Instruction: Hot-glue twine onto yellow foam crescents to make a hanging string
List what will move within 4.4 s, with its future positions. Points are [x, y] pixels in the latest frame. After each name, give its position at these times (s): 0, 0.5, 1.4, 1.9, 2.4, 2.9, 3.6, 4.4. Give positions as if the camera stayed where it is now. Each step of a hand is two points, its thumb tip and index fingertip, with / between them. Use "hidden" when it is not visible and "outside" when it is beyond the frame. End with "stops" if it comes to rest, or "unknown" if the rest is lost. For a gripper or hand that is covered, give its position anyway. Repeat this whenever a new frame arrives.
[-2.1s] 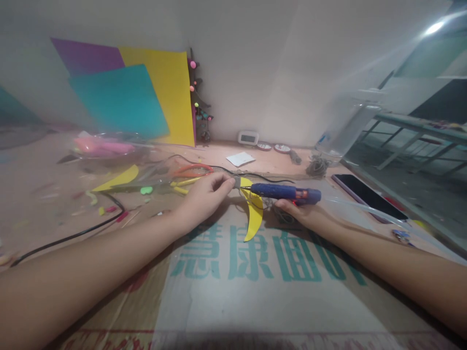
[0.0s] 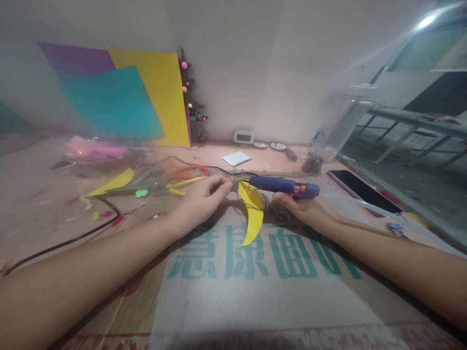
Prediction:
blue hot glue gun: [285, 186] [283, 188] [282, 190] [283, 187] [283, 188] [282, 190] [281, 191] [290, 145]
right hand: [271, 193]/[272, 192] [269, 194]/[272, 196] [269, 196]/[274, 200] [270, 192]/[268, 192] [269, 192]/[269, 194] [268, 197]/[273, 200] [267, 197]/[273, 198] [280, 151]/[278, 163]

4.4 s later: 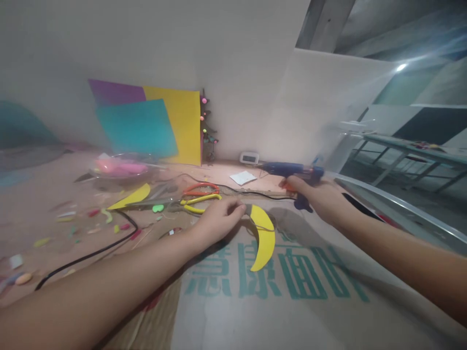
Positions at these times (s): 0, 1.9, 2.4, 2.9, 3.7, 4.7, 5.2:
blue hot glue gun: [296, 172] [262, 172] stops
yellow foam crescent: [266, 236] [265, 237] [266, 237] [265, 228] [265, 237] [270, 252] [267, 231]
length of jute twine: [282, 232] [282, 232] [282, 232] [282, 232] [271, 212] [263, 212] [276, 211]
left hand: [245, 207]/[241, 218] [247, 208]/[240, 219] [246, 209]/[241, 219] [242, 202]/[237, 211] [244, 206]/[238, 217] [251, 217]/[244, 228] [244, 204]/[239, 215]

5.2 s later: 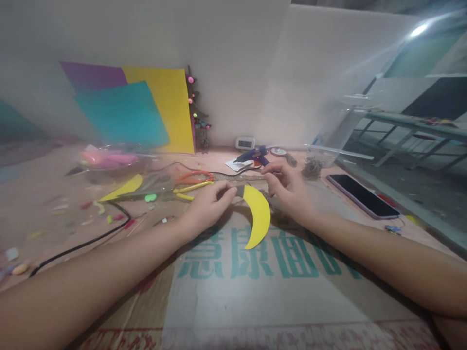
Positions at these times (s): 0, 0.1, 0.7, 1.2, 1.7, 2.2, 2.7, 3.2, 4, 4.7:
yellow foam crescent: [260, 215] [261, 212] [260, 220] [261, 231] [263, 237] [261, 226] [259, 212] [259, 216] [260, 209] [260, 210]
length of jute twine: [269, 194] [257, 182] [258, 188] [250, 196] [250, 199] hidden hidden hidden hidden hidden
left hand: [236, 190]/[232, 201] [236, 188]/[232, 199] [239, 193]/[235, 202] [243, 200]/[239, 210] [245, 204]/[239, 214] [242, 197]/[238, 206] [239, 191]/[237, 192] [241, 194]/[237, 197] [238, 190]/[237, 190] [237, 188]/[237, 190]
right hand: [265, 174]/[263, 174] [259, 181]/[258, 186] [259, 183]/[259, 188] [251, 196]/[248, 197] [250, 195]/[251, 198] [253, 188]/[247, 189] [254, 190]/[259, 199] [253, 194]/[259, 203] [255, 187]/[259, 195] [256, 188]/[260, 197]

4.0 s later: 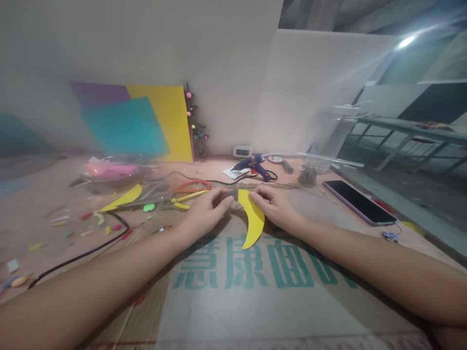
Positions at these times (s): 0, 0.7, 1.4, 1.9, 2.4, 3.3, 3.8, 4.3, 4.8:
yellow foam crescent: [255, 217] [255, 218] [257, 218] [257, 218] [258, 227] [254, 220] [253, 197] [247, 192] [242, 173]
length of jute twine: hidden hidden hidden hidden hidden hidden [235, 207] [237, 197] [241, 228]
left hand: [233, 198]/[233, 198] [232, 196]/[233, 198] [229, 194]/[225, 207] [230, 195]/[227, 206] [234, 198]/[228, 211] [231, 195]/[230, 203] [220, 186]/[224, 190] [226, 189]/[218, 205] [215, 180]/[216, 191]
right hand: [250, 195]/[254, 203] [250, 196]/[255, 205] [250, 195]/[255, 204] [250, 196]/[256, 205] [248, 198]/[243, 187] [247, 201]/[239, 197] [252, 199]/[258, 202] [262, 197]/[253, 185] [267, 206]/[268, 210]

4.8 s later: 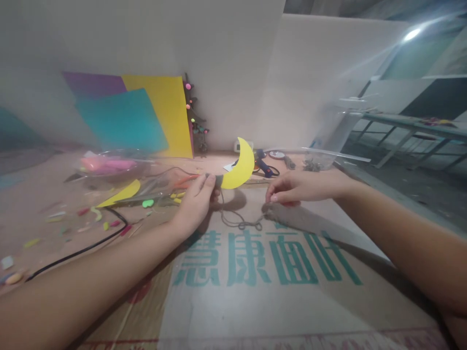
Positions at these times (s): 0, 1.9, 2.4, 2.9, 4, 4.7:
blue hot glue gun: [261, 161] [261, 161] [256, 157] [252, 153] [246, 207] [243, 211]
yellow foam crescent: [244, 168] [259, 188] [261, 176] [257, 194] [247, 171] [245, 174]
length of jute twine: [242, 225] [268, 204] [264, 203] [265, 205] [250, 212] [249, 212]
left hand: [216, 175]/[217, 186] [232, 188]/[227, 202] [235, 195]/[235, 199] [235, 193]/[230, 205] [232, 191]/[230, 195] [231, 190]/[227, 196]
right hand: [270, 202]/[271, 206] [279, 175]/[279, 172] unknown

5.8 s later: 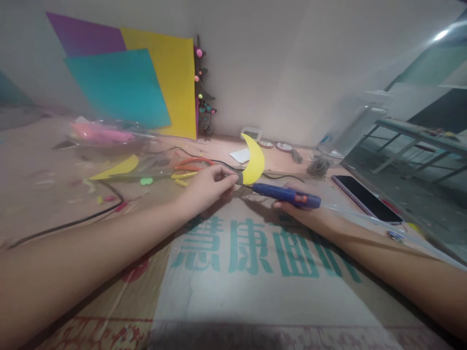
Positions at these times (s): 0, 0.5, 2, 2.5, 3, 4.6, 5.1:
blue hot glue gun: [286, 195] [286, 196] [286, 194] [287, 194] [289, 193] [351, 136] [272, 133]
yellow foam crescent: [256, 161] [256, 162] [259, 162] [261, 162] [263, 163] [266, 167] [276, 174]
length of jute twine: [255, 201] [256, 201] [258, 201] [258, 201] [259, 200] [278, 193] [250, 206]
left hand: [240, 177]/[233, 183] [240, 178]/[233, 183] [241, 179]/[234, 184] [242, 180]/[236, 185] [243, 181]/[237, 185] [244, 182]/[239, 186] [249, 188]/[244, 190]
right hand: [272, 201]/[282, 204] [272, 202]/[285, 205] [274, 200]/[284, 203] [275, 199]/[285, 202] [276, 198]/[282, 199] [339, 143]/[318, 162] [266, 142]/[270, 145]

